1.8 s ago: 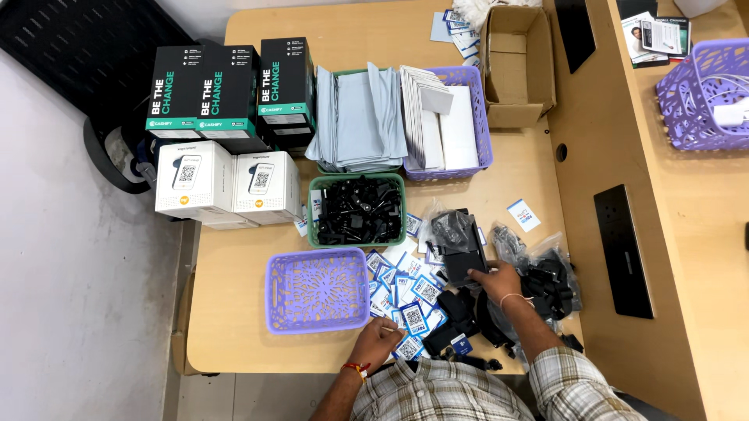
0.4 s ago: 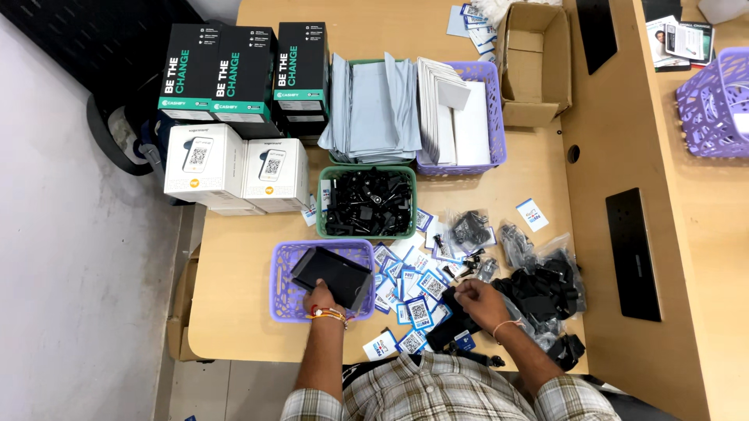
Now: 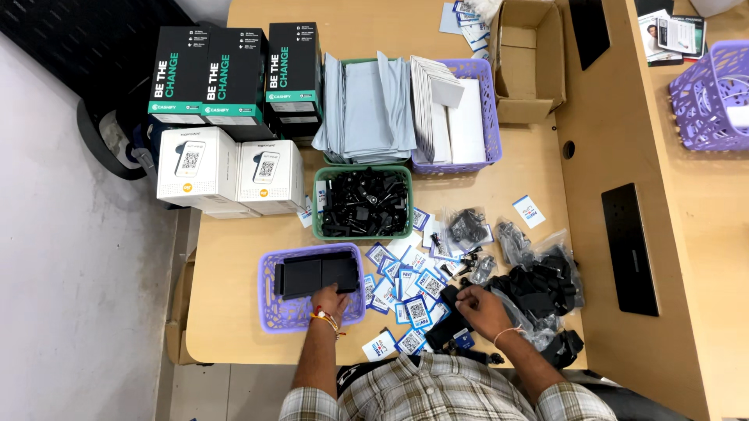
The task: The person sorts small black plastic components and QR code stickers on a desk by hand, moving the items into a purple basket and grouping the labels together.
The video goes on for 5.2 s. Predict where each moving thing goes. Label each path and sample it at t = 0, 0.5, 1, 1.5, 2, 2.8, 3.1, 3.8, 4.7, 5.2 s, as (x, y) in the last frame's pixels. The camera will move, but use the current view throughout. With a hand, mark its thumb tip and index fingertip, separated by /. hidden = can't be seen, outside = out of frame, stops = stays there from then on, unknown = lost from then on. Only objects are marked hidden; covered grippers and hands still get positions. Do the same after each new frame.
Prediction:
small purple basket: (311, 288) (311, 288) (344, 293) (342, 284) stops
clear bag of black parts: (467, 228) (467, 228) (467, 227) (470, 237) (360, 278) (370, 270) (373, 269) hidden hidden hidden
clear bag of black parts: (511, 242) (511, 242) (511, 242) (511, 242) (511, 242) (505, 240) (461, 250) (363, 274) (363, 264) (360, 262)
small clear bag of black parts: (481, 270) (481, 270) (481, 270) (481, 270) (481, 270) (481, 270) (481, 270) (481, 270) (463, 266) (393, 277)
left hand: (341, 280)/(338, 282) (353, 291)/(338, 293) (399, 328)/(388, 291) (397, 313)/(385, 283) (360, 282)/(357, 278) (370, 290)/(352, 272) (377, 287)/(359, 268) (368, 282)/(365, 278) (374, 292)/(352, 270) (395, 281)/(388, 273)
right hand: (459, 305)/(461, 299) (462, 273)/(467, 237) (470, 263)/(464, 249) (474, 253)/(476, 250) (407, 302)/(404, 285) (491, 269)/(499, 251) (472, 255)/(473, 250) (393, 299)/(384, 275) (464, 292)/(469, 281) (405, 295)/(405, 280)

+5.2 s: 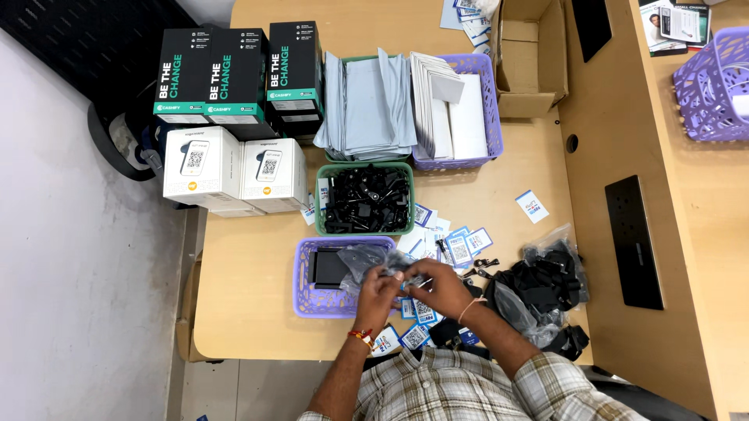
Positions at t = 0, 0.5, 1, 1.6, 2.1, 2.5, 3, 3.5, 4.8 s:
small clear bag of black parts: (396, 270) (374, 257) (378, 265) (367, 270) (367, 270) (367, 270) hidden hidden hidden
black strap mount: (458, 311) (458, 311) (459, 310) (454, 311) (433, 288) (411, 297) (353, 289) (369, 299) hidden
crumpled clear plastic bag: (515, 309) (515, 309) (515, 309) (515, 309) (515, 309) (515, 309) (515, 309) (515, 309) (414, 277)
left hand: (399, 276)/(392, 268) (372, 270)/(354, 252) (380, 281)/(361, 253) (397, 312)/(391, 282) (433, 311)/(405, 267) (408, 309)/(402, 291) (351, 295)/(340, 282) (369, 308)/(373, 294) (405, 298)/(397, 274)
right hand: (408, 290)/(409, 274) (449, 278)/(453, 266) (468, 301)/(469, 266) (468, 300)/(461, 290) (449, 281)/(446, 271) (426, 295)/(423, 273) (392, 305)/(393, 286) (413, 310)/(416, 303) (430, 280)/(429, 277)

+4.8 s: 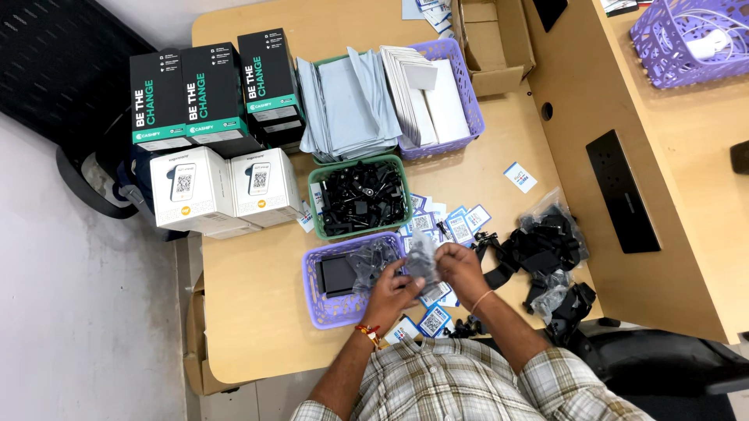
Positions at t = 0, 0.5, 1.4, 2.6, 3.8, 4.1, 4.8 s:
crumpled clear plastic bag: (423, 262) (391, 274) (391, 274) (393, 267) (381, 264) stops
black strap mount: (496, 260) (496, 260) (496, 260) (496, 260) (443, 245) (405, 261) (345, 256)
left hand: (418, 282)/(405, 262) (394, 281)/(384, 266) (391, 294)/(373, 256) (397, 293)/(384, 262) (428, 284)/(396, 240) (398, 262)/(405, 251) (355, 269)/(325, 245)
right hand: (438, 263)/(436, 260) (392, 296)/(393, 263) (406, 289)/(405, 251) (448, 270)/(450, 246) (460, 246)/(449, 233) (417, 266)/(410, 251) (408, 290)/(404, 269)

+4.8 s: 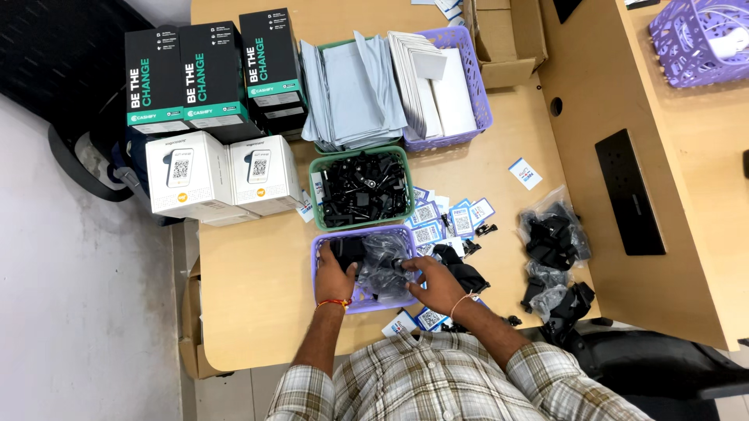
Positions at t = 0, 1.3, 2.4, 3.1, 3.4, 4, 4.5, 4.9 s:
black strap mount: (548, 241) (506, 237) (378, 279) (348, 279) (341, 282) (341, 282) hidden hidden
black strap mount: (463, 270) (463, 270) (463, 270) (463, 270) (434, 285) (427, 279) (363, 280) (362, 282)
left hand: (355, 264)/(326, 239) (402, 302)/(400, 277) (375, 272)/(370, 259) (362, 298)/(358, 275) (383, 314)/(376, 287) (420, 314)/(383, 256) (377, 285)/(356, 267) (360, 284)/(357, 263)
right hand: (409, 287)/(405, 266) (502, 260)/(503, 232) (394, 294)/(384, 262) (459, 280)/(461, 263) (450, 306)/(454, 278) (449, 282)/(441, 267) (401, 298)/(399, 272) (412, 298)/(411, 284)

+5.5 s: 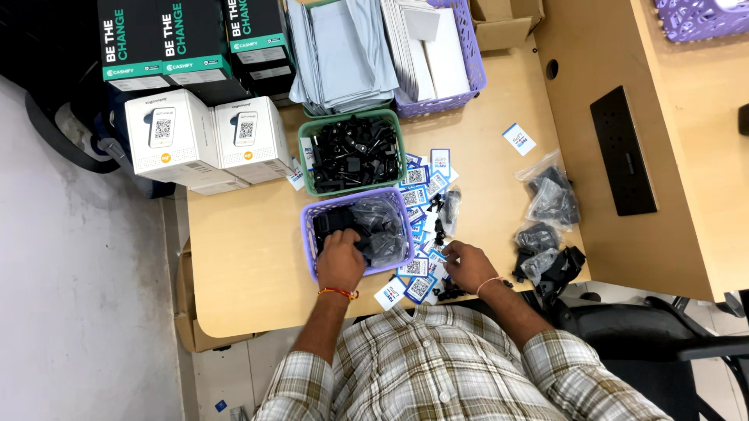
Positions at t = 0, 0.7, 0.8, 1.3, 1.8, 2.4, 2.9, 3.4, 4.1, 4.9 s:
black plastic holder clip: hidden (467, 272) (461, 270) (450, 273) (401, 245) hidden hidden hidden hidden hidden
bunch of small black screws: hidden (443, 289) (443, 289) (443, 289) (443, 289) (443, 289) (438, 271) (451, 240) (394, 226) hidden
left hand: (354, 246)/(357, 239) (395, 294)/(401, 281) (396, 295)/(401, 280) (397, 294)/(396, 278) (396, 250)/(394, 237) (384, 220)/(380, 206) (414, 280)/(413, 269) (417, 277)/(414, 261) (385, 215)/(399, 216) (398, 213)/(395, 208)
right hand: (448, 263)/(446, 253) (477, 282)/(480, 269) (472, 277)/(473, 264) (461, 264)/(459, 255) (412, 242)/(411, 231) (451, 272)/(452, 260) (443, 289)/(428, 277) (439, 252)/(440, 245) (413, 238)/(406, 203) (442, 246)/(438, 223)

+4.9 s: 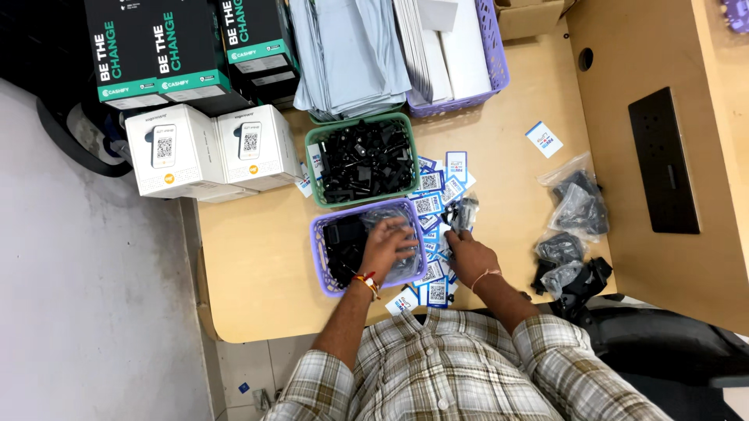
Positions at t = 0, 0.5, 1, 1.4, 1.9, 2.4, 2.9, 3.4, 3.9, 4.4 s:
bunch of small black screws: (454, 230) (454, 236) (396, 226) hidden hidden hidden hidden hidden hidden hidden
bunch of small black screws: (449, 216) (449, 216) (454, 219) (457, 221) (462, 223) (459, 233) (475, 223) (397, 235) hidden hidden
narrow clear bag with black part: (466, 214) (466, 214) (466, 214) (466, 214) (466, 214) (466, 214) (466, 214) (466, 214) (448, 246) (453, 241)
left hand: (405, 230)/(403, 223) (416, 248)/(416, 237) (389, 211)/(401, 208) (341, 173)/(345, 155) (419, 235)/(420, 225) (440, 250)/(438, 236) (432, 248)/(432, 236) (393, 214)/(407, 217) (359, 207)/(364, 203) (403, 245)/(394, 233)
right hand: (453, 262)/(449, 237) (452, 247)/(456, 234) (443, 209)/(439, 205) (449, 246)/(439, 203) (463, 246)/(464, 218) (462, 243)/(458, 228) (461, 236)/(463, 223) (444, 224)/(439, 211) (454, 254)/(450, 236) (456, 251)/(458, 230)

